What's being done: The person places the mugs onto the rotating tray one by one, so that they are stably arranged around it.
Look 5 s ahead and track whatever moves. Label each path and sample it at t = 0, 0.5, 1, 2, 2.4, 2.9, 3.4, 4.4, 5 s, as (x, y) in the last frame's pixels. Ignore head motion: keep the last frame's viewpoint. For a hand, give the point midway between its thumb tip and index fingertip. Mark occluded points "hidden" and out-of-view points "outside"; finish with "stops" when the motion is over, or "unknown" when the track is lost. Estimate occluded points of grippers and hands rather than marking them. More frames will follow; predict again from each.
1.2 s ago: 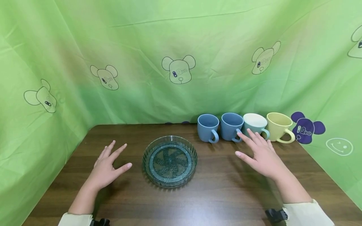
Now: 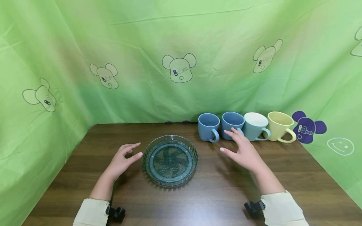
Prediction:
blue mug: (209, 127) (209, 127) (209, 127) (209, 127) (209, 126) (210, 127) (209, 127) (203, 126) (199, 124)
right hand: (232, 140) (228, 138) (226, 137) (223, 137) (223, 138) (230, 136) (230, 134) (226, 133) (224, 132)

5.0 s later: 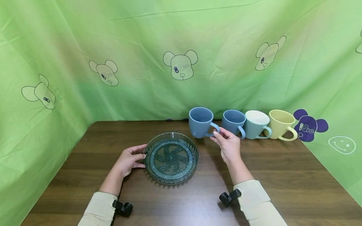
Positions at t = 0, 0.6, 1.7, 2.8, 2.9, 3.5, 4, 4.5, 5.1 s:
blue mug: (201, 122) (195, 122) (178, 129) (173, 134) stops
left hand: (156, 151) (155, 151) (156, 151) (155, 151) (155, 151) (156, 150) (158, 144) stops
right hand: (225, 130) (219, 131) (205, 133) (200, 136) (200, 135) (201, 137) (202, 136) (206, 135) (213, 137)

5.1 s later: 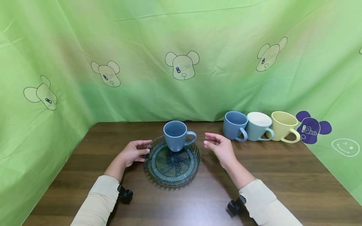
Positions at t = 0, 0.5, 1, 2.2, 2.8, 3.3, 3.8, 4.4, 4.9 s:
blue mug: (176, 136) (174, 135) (172, 136) (168, 136) stops
left hand: (160, 146) (159, 148) (158, 151) (158, 155) (157, 157) (155, 153) (157, 149) stops
right hand: (215, 138) (222, 140) (229, 140) (241, 141) (251, 141) (256, 138) (255, 136) stops

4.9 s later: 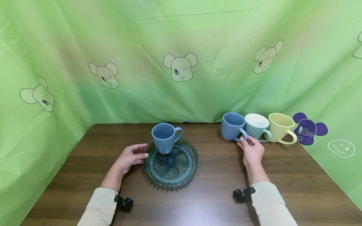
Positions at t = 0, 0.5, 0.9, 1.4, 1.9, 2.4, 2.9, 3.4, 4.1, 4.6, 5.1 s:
blue mug: (233, 126) (233, 127) (232, 127) (229, 128) (225, 130) (219, 131) (215, 131) (214, 130) (212, 129) (209, 128) (204, 129)
right hand: (250, 136) (251, 135) (251, 134) (250, 135) (246, 137) (241, 138) (239, 138) (237, 138) (236, 138) (233, 137) (229, 137)

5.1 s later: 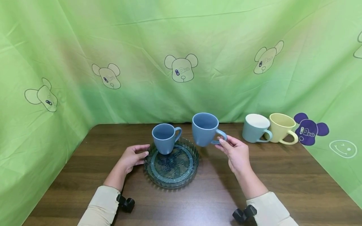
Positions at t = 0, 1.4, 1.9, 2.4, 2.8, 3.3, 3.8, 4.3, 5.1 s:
blue mug: (205, 129) (188, 137) (185, 142) stops
right hand: (230, 137) (214, 145) (210, 148) (207, 149) (207, 148) (208, 146) (211, 146) (213, 144) (225, 144)

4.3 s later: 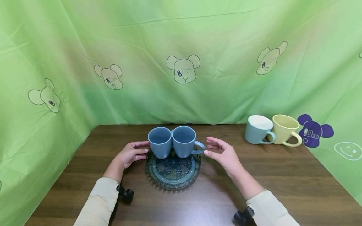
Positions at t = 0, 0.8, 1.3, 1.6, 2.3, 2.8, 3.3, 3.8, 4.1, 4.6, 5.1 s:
left hand: (158, 147) (159, 150) (158, 152) (158, 152) (158, 154) (157, 154) (157, 155) stops
right hand: (215, 145) (227, 146) (235, 145) (241, 145) (252, 144) (262, 142) (268, 142) (277, 140) (281, 140) (282, 139) (280, 137)

